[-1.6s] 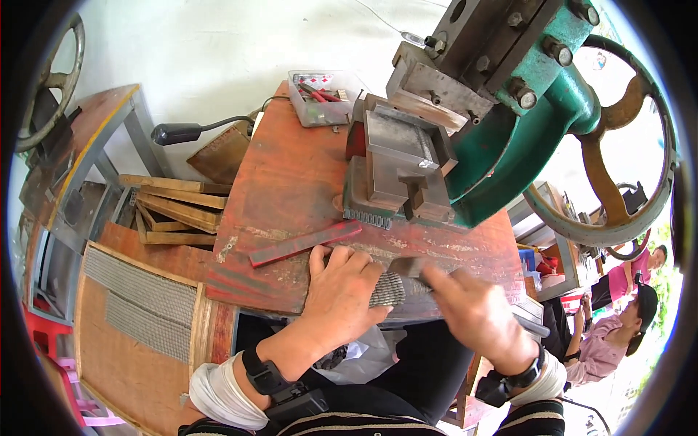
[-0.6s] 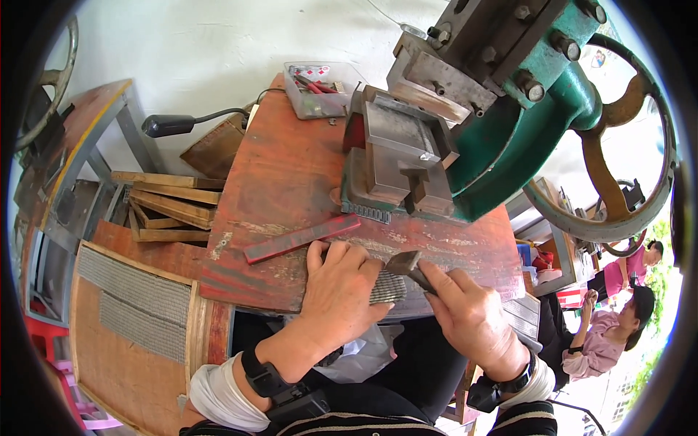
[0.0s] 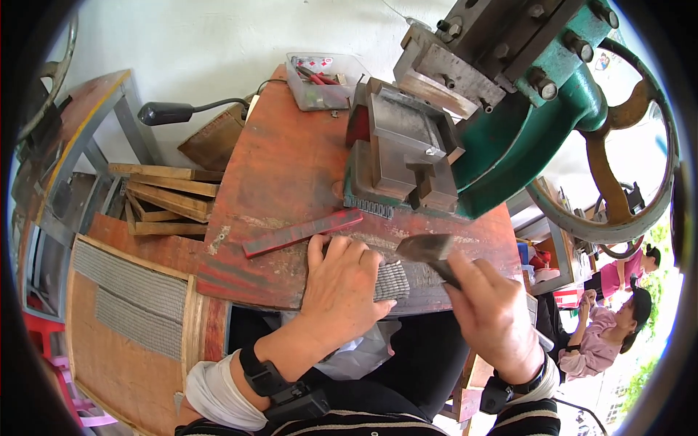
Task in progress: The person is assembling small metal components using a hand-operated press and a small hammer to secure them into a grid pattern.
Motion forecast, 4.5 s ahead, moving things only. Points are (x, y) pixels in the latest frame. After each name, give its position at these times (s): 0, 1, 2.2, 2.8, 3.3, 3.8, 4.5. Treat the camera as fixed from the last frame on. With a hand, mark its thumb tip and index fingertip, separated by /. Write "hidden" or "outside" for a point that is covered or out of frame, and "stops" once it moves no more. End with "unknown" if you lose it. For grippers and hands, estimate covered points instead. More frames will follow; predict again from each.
small hammer with metal handle: (458, 280) (451, 287) (481, 265) (476, 268) stops
left hand: (385, 302)/(376, 261) (383, 302)/(376, 261) (380, 308)/(379, 262) (363, 304)/(367, 256) (356, 300)/(361, 262) (365, 298)/(363, 256) (382, 294)/(379, 256)
right hand: (446, 293)/(437, 250) (447, 298)/(439, 259) (463, 275)/(456, 250) (394, 294)/(388, 263) (402, 299)/(401, 272) (401, 296)/(404, 268) (419, 295)/(404, 270)

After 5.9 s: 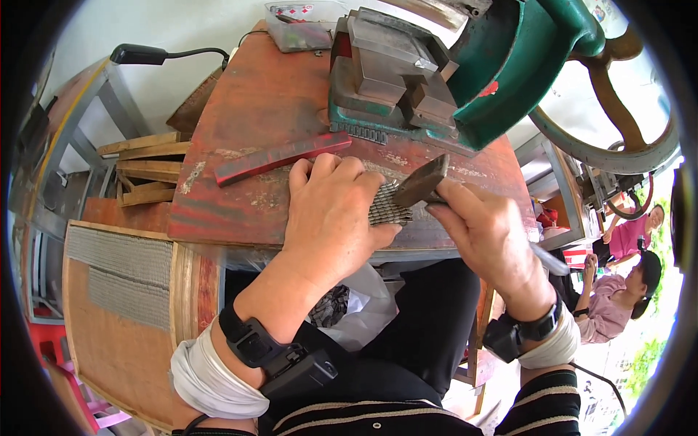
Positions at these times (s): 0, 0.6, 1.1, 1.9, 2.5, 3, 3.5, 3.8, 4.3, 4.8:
small hammer with metal handle: (464, 208) (494, 200) stops
grid block of small metal pieces: (382, 204) (382, 204) (370, 208) (366, 197) (400, 212) (394, 210) (364, 208) stops
left hand: (385, 228)/(375, 184) (385, 234)/(372, 170) (367, 244)/(357, 178) (345, 215)/(339, 163) (387, 234)/(381, 187) (377, 238)/(374, 191) (346, 238)/(353, 182) (359, 242)/(359, 188) (364, 239)/(361, 188) (361, 244)/(351, 190)
right hand: (437, 214)/(435, 184) (475, 199)/(469, 172) (393, 227)/(383, 179) (391, 219)/(390, 155) (428, 237)/(436, 168) (422, 234)/(430, 165) (385, 234)/(386, 171) (385, 242)/(387, 170) (363, 268)/(397, 179) (386, 239)/(387, 169)

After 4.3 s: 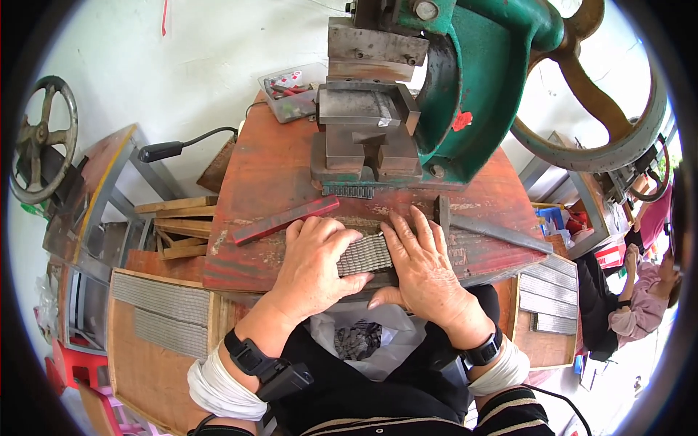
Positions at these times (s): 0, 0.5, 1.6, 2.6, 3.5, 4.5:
left hand: (364, 279)/(356, 237) (362, 283)/(349, 239) (362, 275)/(350, 223) (360, 277)/(357, 236) (351, 272)/(347, 232) (346, 276)/(338, 217)
right hand: (368, 303)/(388, 224) (384, 277)/(374, 218) (393, 271)/(389, 202) (392, 275)/(387, 206) (384, 272)/(382, 204) (351, 310)/(334, 249)

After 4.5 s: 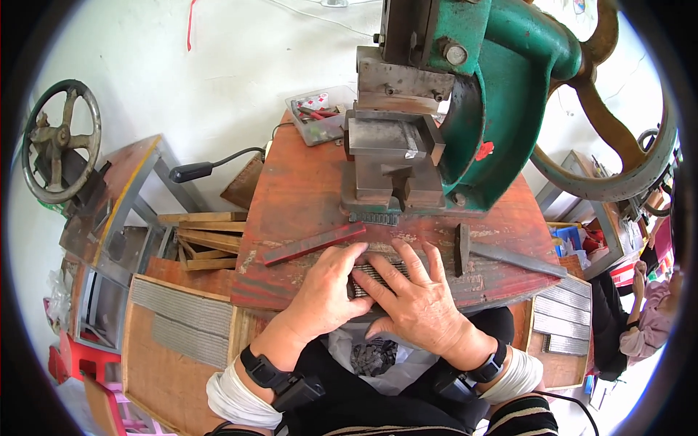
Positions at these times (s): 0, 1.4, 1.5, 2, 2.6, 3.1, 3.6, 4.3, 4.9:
small hammer with metal handle: (502, 255) (503, 254) (504, 254) (449, 279) (447, 282) (452, 267) (449, 273) (459, 273) (476, 268)
grid block of small metal pieces: (378, 278) (387, 283) (387, 282) (393, 280) stops
left hand: (369, 298)/(364, 243) (385, 304)/(384, 264) (386, 303)/(384, 264) (391, 300)/(386, 262) (389, 303)/(385, 264) (388, 304)/(382, 264) (389, 303)/(383, 264) (388, 303)/(388, 264) (396, 302)/(387, 264)
right hand: (373, 329)/(360, 273) (487, 265)/(491, 242) (489, 264)/(492, 242) (433, 297)/(426, 272) (434, 301)/(426, 274) (432, 291)/(421, 253) (436, 291)/(423, 259) (441, 289)/(436, 254) (439, 286)/(434, 250)

